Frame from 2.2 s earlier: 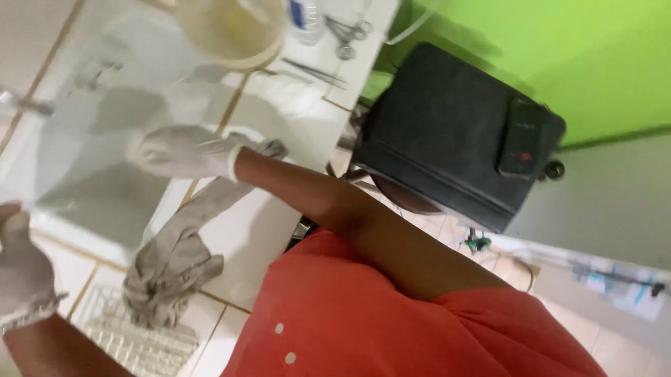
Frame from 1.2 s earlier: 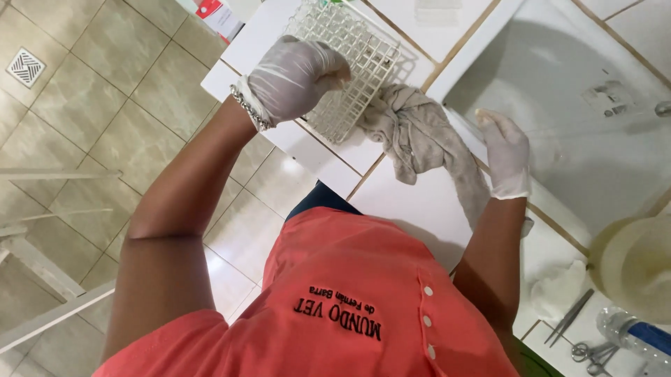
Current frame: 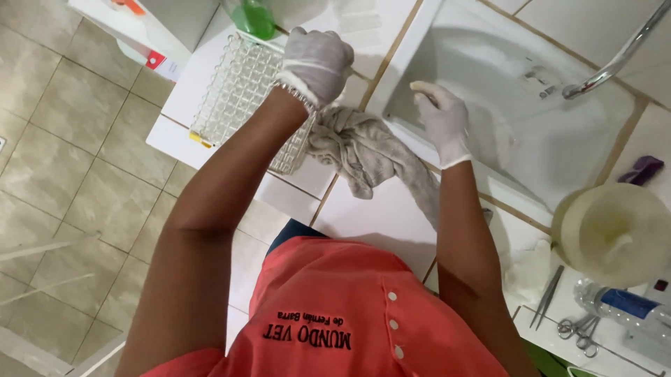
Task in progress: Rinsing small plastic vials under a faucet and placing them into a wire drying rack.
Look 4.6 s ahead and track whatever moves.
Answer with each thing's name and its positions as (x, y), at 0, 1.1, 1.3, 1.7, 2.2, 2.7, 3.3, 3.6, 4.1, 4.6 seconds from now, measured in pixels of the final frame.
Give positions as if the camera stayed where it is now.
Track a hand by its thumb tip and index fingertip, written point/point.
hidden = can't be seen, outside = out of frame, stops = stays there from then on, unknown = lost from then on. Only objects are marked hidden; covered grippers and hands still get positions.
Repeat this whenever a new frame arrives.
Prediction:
small clear plastic vial: hidden (417, 66) (494, 97) (522, 107) (535, 106) (531, 102) (523, 109) (526, 107) (504, 112) (519, 106)
left hand: (348, 76)/(342, 72) (396, 80)/(393, 75) (437, 114)/(436, 111) (445, 133)/(448, 131) (441, 131)/(446, 128) (442, 131)/(446, 129) (441, 133)/(443, 131) (439, 132)/(443, 131) (440, 134)/(442, 133) (445, 130)/(444, 129)
right hand: (420, 99)/(412, 88) (433, 63)/(441, 56) (499, 91)/(510, 86) (522, 103)/(535, 99) (525, 109)/(534, 106) (538, 102)/(545, 103) (527, 109)/(522, 109) (531, 107)/(524, 108) (517, 104)/(540, 100) (521, 103)/(555, 95)

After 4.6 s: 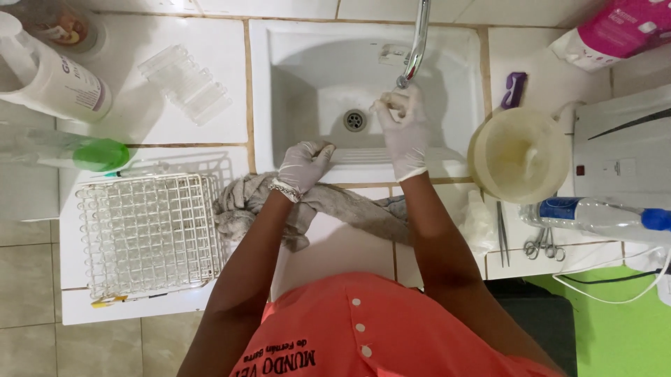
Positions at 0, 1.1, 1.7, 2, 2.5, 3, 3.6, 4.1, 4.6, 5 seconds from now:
small clear plastic vial: (375, 107) (386, 98) (377, 98) (373, 100) (378, 105) (378, 94) (361, 72) (360, 81) (271, 147) (173, 246)
left hand: (334, 150)/(335, 148) (398, 105)/(400, 95) (378, 100)/(384, 90) (362, 112)/(366, 101) (373, 117)/(376, 111) (372, 93)/(374, 86) (362, 76)/(377, 62) (352, 70)/(375, 39) (261, 131)/(274, 126) (172, 246)/(180, 230)
right hand: (375, 105)/(397, 83) (391, 106)/(391, 116) (388, 104)/(383, 103) (390, 94)/(396, 94) (384, 96)/(394, 89) (387, 107)/(390, 95) (367, 124)/(371, 108) (366, 127)/(367, 111) (351, 130)/(350, 117) (321, 146)/(320, 135)

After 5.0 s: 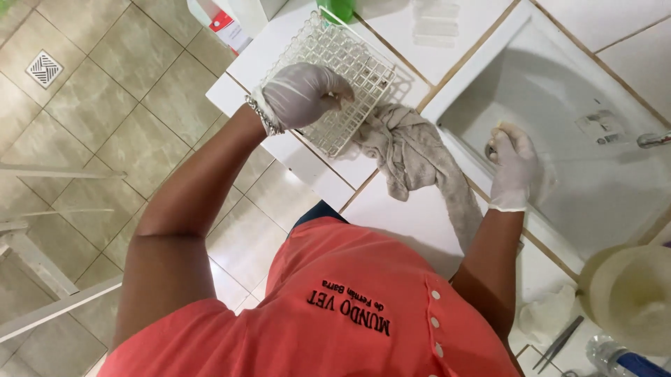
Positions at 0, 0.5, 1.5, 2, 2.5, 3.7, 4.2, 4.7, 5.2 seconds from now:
small clear plastic vial: hidden hidden hidden hidden hidden (570, 144) (589, 141) (570, 138) (572, 139)
left hand: (340, 101)/(356, 95) (326, 116)/(334, 111) (351, 99)/(345, 102) (398, 40)/(397, 35) (413, 54)/(406, 53) (560, 152)/(563, 146) (614, 151)/(595, 143) (581, 144)/(595, 139) (530, 143)/(530, 142)
right hand: (496, 133)/(501, 125) (488, 134)/(493, 126) (485, 121)/(488, 114) (456, 44)/(462, 31) (451, 40)/(459, 39) (590, 134)/(604, 127) (590, 155)/(581, 147) (565, 142)/(562, 133) (584, 136)/(596, 134)

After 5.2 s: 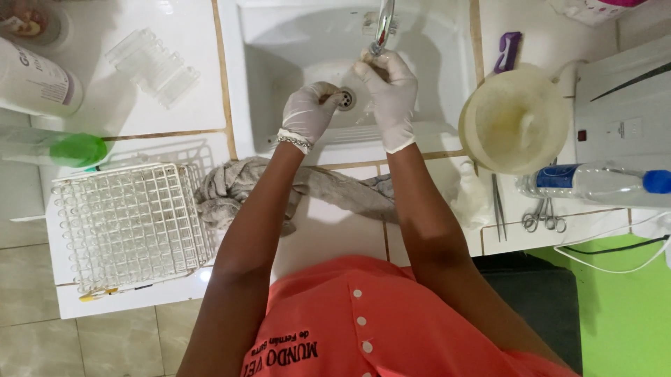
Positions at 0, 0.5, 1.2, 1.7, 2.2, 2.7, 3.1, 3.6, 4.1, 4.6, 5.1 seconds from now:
small clear plastic vial: (352, 75) (347, 89) (353, 70) (366, 70) (363, 69) (357, 73) (354, 76) (355, 75) (322, 65) (328, 118) (179, 197)
left hand: (339, 96)/(340, 93) (328, 98)/(328, 91) (344, 98)/(342, 80) (377, 71)/(376, 56) (367, 71)/(368, 55) (333, 98)/(334, 96) (341, 96)/(341, 90) (355, 77)/(356, 63) (323, 59)/(329, 51) (315, 125)/(324, 118) (172, 208)/(181, 183)
right hand: (356, 66)/(362, 57) (347, 87)/(356, 77) (370, 64)/(373, 59) (375, 74)/(360, 70) (371, 74)/(360, 72) (365, 64)/(382, 41) (367, 63)/(384, 40) (363, 75)/(361, 75) (361, 91)/(346, 89) (353, 102)/(350, 83) (302, 136)/(296, 125)

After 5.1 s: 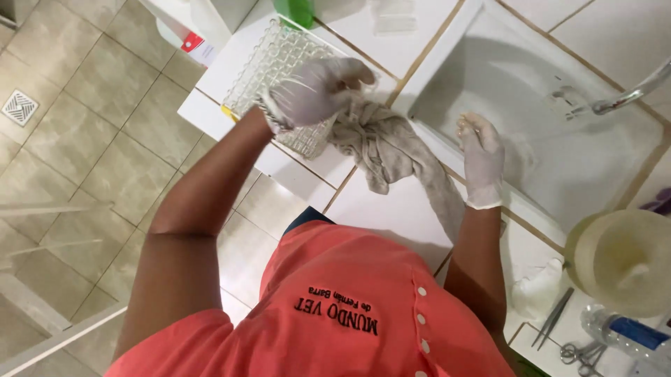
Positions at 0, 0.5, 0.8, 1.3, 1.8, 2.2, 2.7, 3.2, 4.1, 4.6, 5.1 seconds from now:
small clear plastic vial: (364, 89) (304, 105) (305, 110) hidden hidden hidden hidden hidden hidden hidden hidden
small clear plastic vial: hidden hidden hidden hidden hidden (396, 14) (399, 20) (506, 85) (536, 125) (547, 126) (561, 114)
left hand: (352, 92)/(375, 81) (303, 105)/(311, 97) (304, 107)/(315, 98) (303, 105)/(304, 106) (367, 20)/(373, 16) (372, 28)/(367, 28) (374, 25)/(372, 27) (482, 92)/(484, 89) (524, 124)/(524, 129) (556, 123)/(561, 111) (566, 119)/(582, 107)
right hand: (463, 126)/(463, 115) (446, 129)/(440, 114) (443, 127)/(437, 114) (443, 124)/(438, 111) (428, 65)/(424, 51) (408, 27)/(404, 8) (413, 33)/(419, 12) (526, 84)/(534, 76) (557, 115)/(568, 116) (542, 135)/(555, 135) (544, 122)/(544, 119)

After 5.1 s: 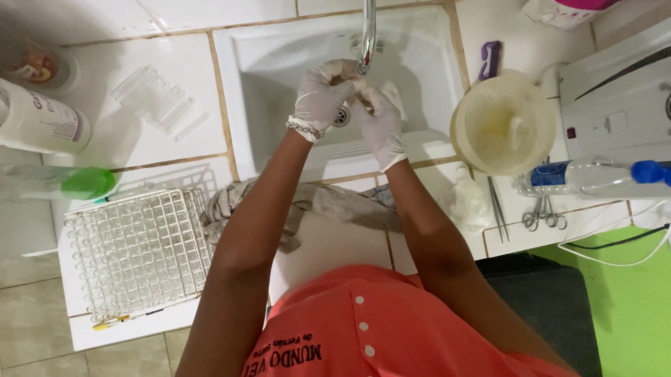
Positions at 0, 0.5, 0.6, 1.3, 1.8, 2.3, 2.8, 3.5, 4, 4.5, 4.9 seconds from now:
small clear plastic vial: (354, 84) (344, 96) (344, 97) (340, 102) (341, 104) (355, 89) (353, 91) (346, 87) (347, 93) (346, 95) (336, 86)
left hand: (361, 84)/(362, 67) (333, 105)/(336, 95) (338, 109)/(341, 101) (329, 113)/(331, 107) (328, 108)/(329, 103) (360, 88)/(362, 79) (356, 89)/(360, 79) (341, 94)/(342, 86) (345, 107)/(349, 96) (346, 106)/(343, 103) (329, 85)/(334, 73)
right hand: (349, 99)/(349, 95) (355, 90)/(356, 83) (350, 91)/(351, 82) (344, 98)/(348, 88) (348, 92)/(352, 83) (360, 96)/(355, 92) (358, 94)/(352, 92) (365, 86)/(363, 82) (359, 88)/(352, 74) (351, 87)/(353, 68) (342, 99)/(344, 87)

